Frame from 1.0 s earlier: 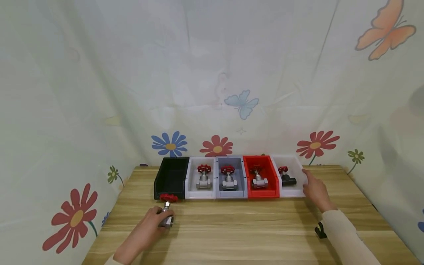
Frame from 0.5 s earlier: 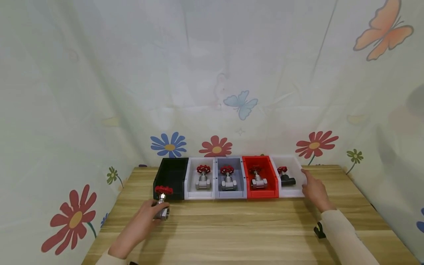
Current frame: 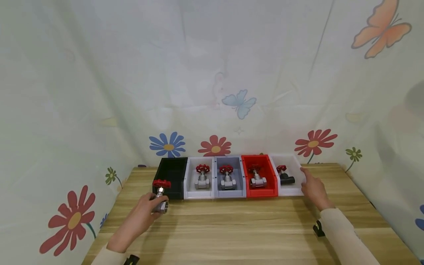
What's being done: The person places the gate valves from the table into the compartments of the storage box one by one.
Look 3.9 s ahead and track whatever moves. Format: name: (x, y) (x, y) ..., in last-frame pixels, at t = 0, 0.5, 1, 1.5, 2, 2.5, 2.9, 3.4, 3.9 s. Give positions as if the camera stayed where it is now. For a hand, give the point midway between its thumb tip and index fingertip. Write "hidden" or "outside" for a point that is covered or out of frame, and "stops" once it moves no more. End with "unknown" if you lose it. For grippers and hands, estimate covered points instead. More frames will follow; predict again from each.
silver gate valve with red handwheel: (160, 196) (162, 189) (164, 184) (165, 179) (166, 176) (167, 172) (168, 172) (169, 172) (172, 173)
left hand: (162, 205) (163, 199) (165, 192) (166, 187) (168, 183) (170, 180) stops

